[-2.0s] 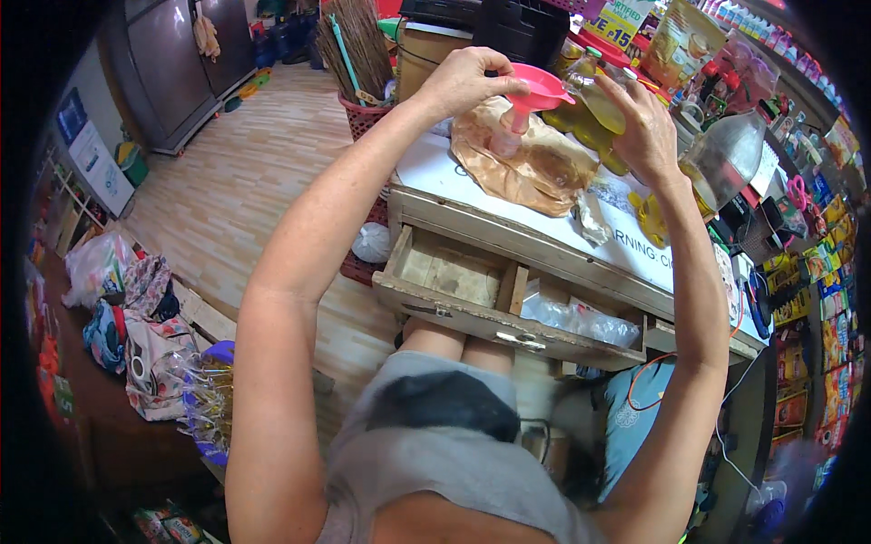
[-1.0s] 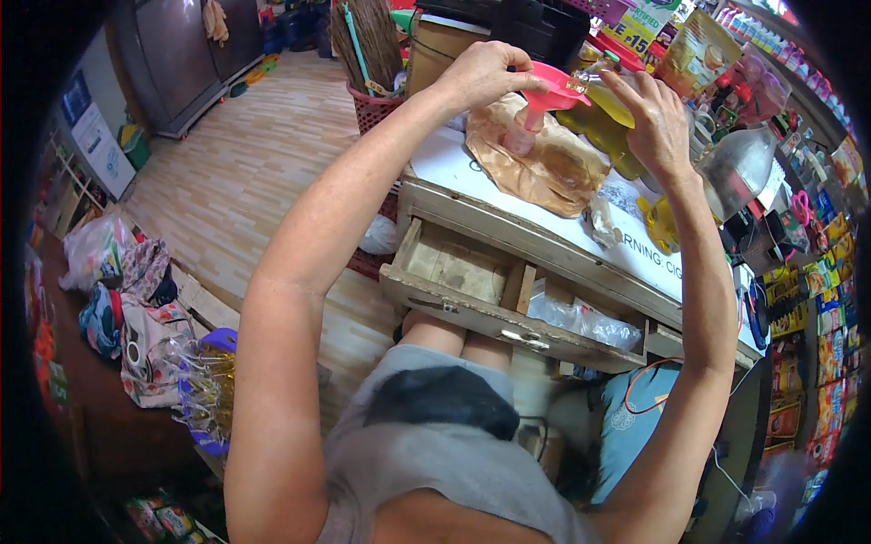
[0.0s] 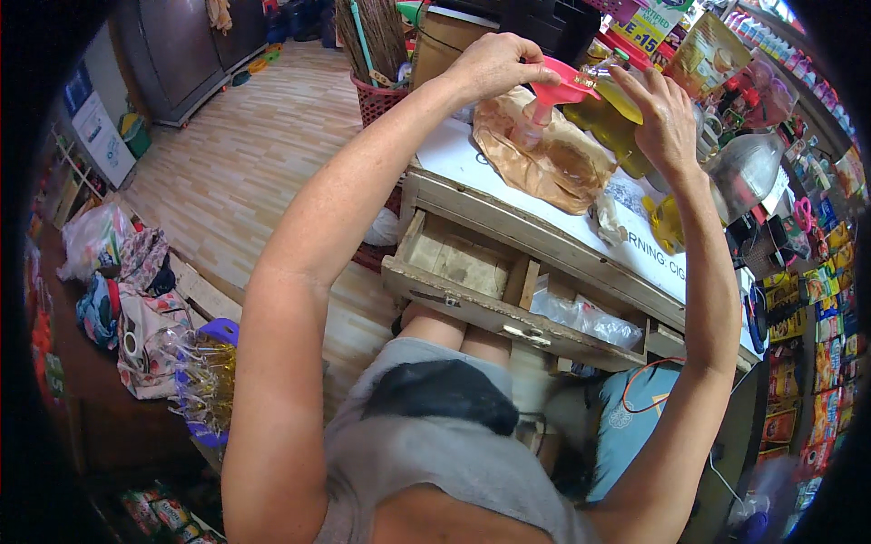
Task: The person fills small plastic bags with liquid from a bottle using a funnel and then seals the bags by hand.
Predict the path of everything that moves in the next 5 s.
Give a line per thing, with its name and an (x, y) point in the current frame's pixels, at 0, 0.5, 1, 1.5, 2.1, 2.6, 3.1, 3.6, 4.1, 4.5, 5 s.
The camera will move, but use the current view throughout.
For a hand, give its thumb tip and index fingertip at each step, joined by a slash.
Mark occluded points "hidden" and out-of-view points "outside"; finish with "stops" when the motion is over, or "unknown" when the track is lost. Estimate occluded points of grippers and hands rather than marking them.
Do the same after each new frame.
pink plastic funnel: (559, 84) (560, 85) (559, 83) (559, 83) (557, 83) (559, 82) (558, 83) (557, 82) (556, 83) (561, 120) (561, 120)
open clear bottle of yellow oil: (625, 95) (625, 95) (625, 95) (625, 95) (623, 95) (623, 95) (622, 97) (603, 126) (592, 125) stops
crumpled white tissue: (607, 220) (607, 220) (607, 220) (607, 220) (607, 220) (607, 220) (607, 220) (607, 220) (607, 220) (605, 228) (618, 194)
left hand: (556, 82)/(534, 72) (555, 83)/(534, 73) (556, 83)/(535, 72) (556, 84)/(534, 72) (556, 85)/(536, 73) (557, 85)/(536, 73) (554, 82)/(535, 72) (553, 87)/(534, 71) (538, 94)/(527, 51) (547, 185)/(549, 143) (602, 279)/(592, 198)
right hand: (641, 107)/(615, 67) (641, 109)/(614, 68) (646, 111)/(615, 67) (645, 109)/(615, 67) (644, 110)/(614, 67) (644, 109)/(614, 67) (642, 113)/(615, 67) (587, 134)/(621, 90) (584, 137)/(632, 108) (598, 232)/(602, 212) (608, 202)/(593, 168)

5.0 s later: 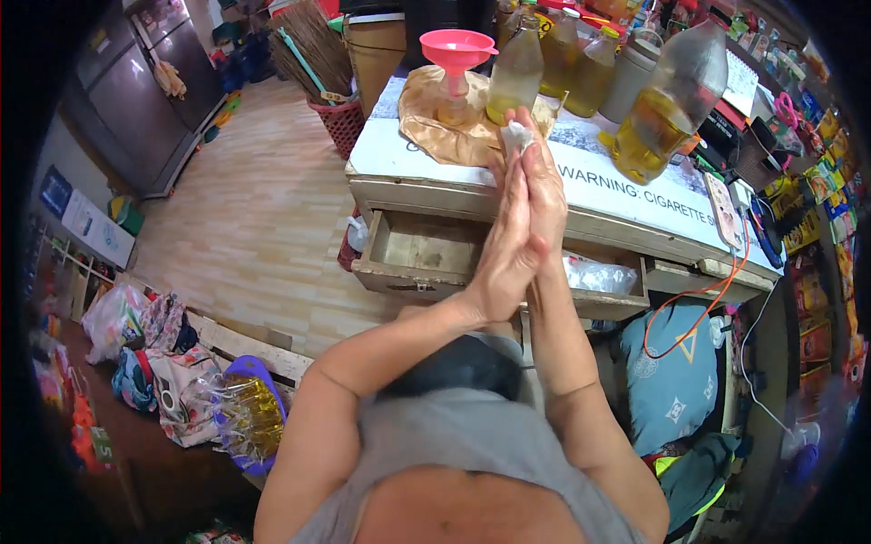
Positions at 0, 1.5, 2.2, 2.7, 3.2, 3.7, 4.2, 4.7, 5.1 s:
crumpled white tissue: (516, 137) hidden (486, 193) (585, 144) (582, 161) stops
narrow clear plastic bag: hidden hidden hidden hidden (519, 257) (532, 257) (548, 249) (565, 256) (589, 235)
left hand: (530, 229)/(515, 150) (503, 210)/(492, 137) (466, 142)/(513, 155) (533, 198)/(538, 176) (475, 222)/(485, 212) (480, 241)/(488, 232) (545, 249)/(524, 264) (535, 253)/(528, 249) (552, 253)/(546, 258)
right hand: (532, 149)/(517, 120) (522, 176)/(480, 147) (491, 173)/(484, 162) (592, 150)/(590, 131) (523, 269)/(538, 259) (542, 255)/(545, 252) (552, 256)/(553, 242) (587, 254)/(584, 246) (612, 233)/(610, 227)

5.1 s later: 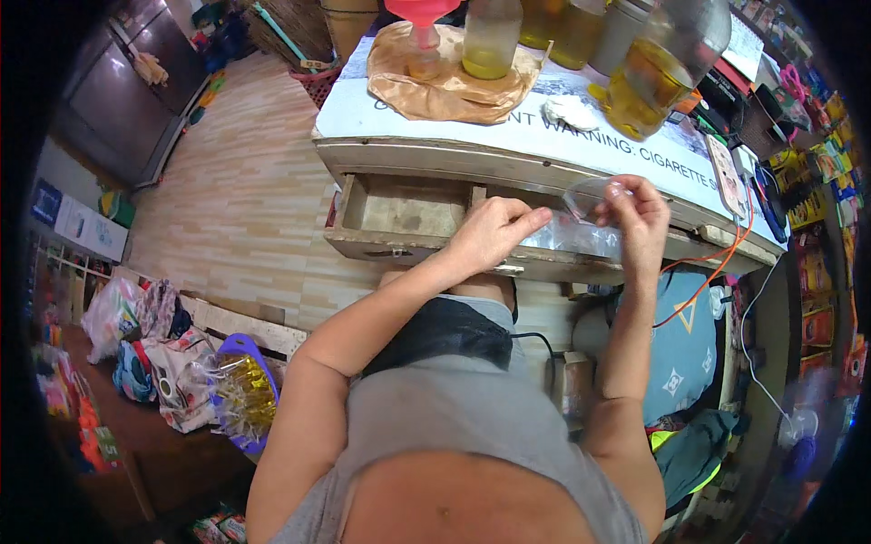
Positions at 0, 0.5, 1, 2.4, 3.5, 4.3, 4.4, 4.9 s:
pink plastic funnel: (422, 11) (422, 11) (422, 11) (422, 11) (422, 11) outside outside outside
narrow clear plastic bag: (578, 194) (523, 224) (527, 218) (426, 205) (415, 170) (364, 179) (369, 174) (371, 174)
left hand: (538, 214)/(533, 219) (527, 193)/(529, 170) (519, 229)/(519, 200) (419, 202)/(412, 197) (415, 177)/(413, 175) (377, 153)/(379, 146) (378, 151)/(379, 144) (386, 148)/(381, 139)
right hand: (604, 192)/(602, 186) (505, 282)/(510, 267) (545, 221)/(541, 208) (415, 235)/(415, 209) (417, 170)/(434, 159) (449, 20)/(445, 0) (451, 14)/outside (458, 17)/(465, 1)

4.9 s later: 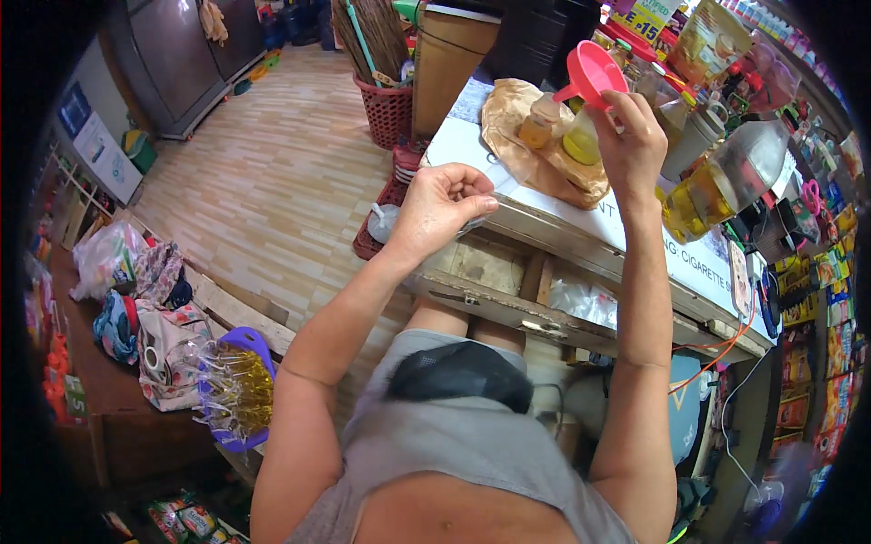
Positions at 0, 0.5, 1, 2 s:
pink plastic funnel: (593, 76) (618, 136) (591, 166) (467, 207)
narrow clear plastic bag: (474, 222) (479, 214) (499, 207) (428, 276)
left hand: (495, 203)/(491, 192) (497, 206)/(492, 192) (504, 217)/(503, 197) (455, 246)/(457, 229)
right hand: (591, 107)/(603, 96) (622, 170)/(633, 161) (597, 209)/(612, 196) (543, 135)/(574, 101)

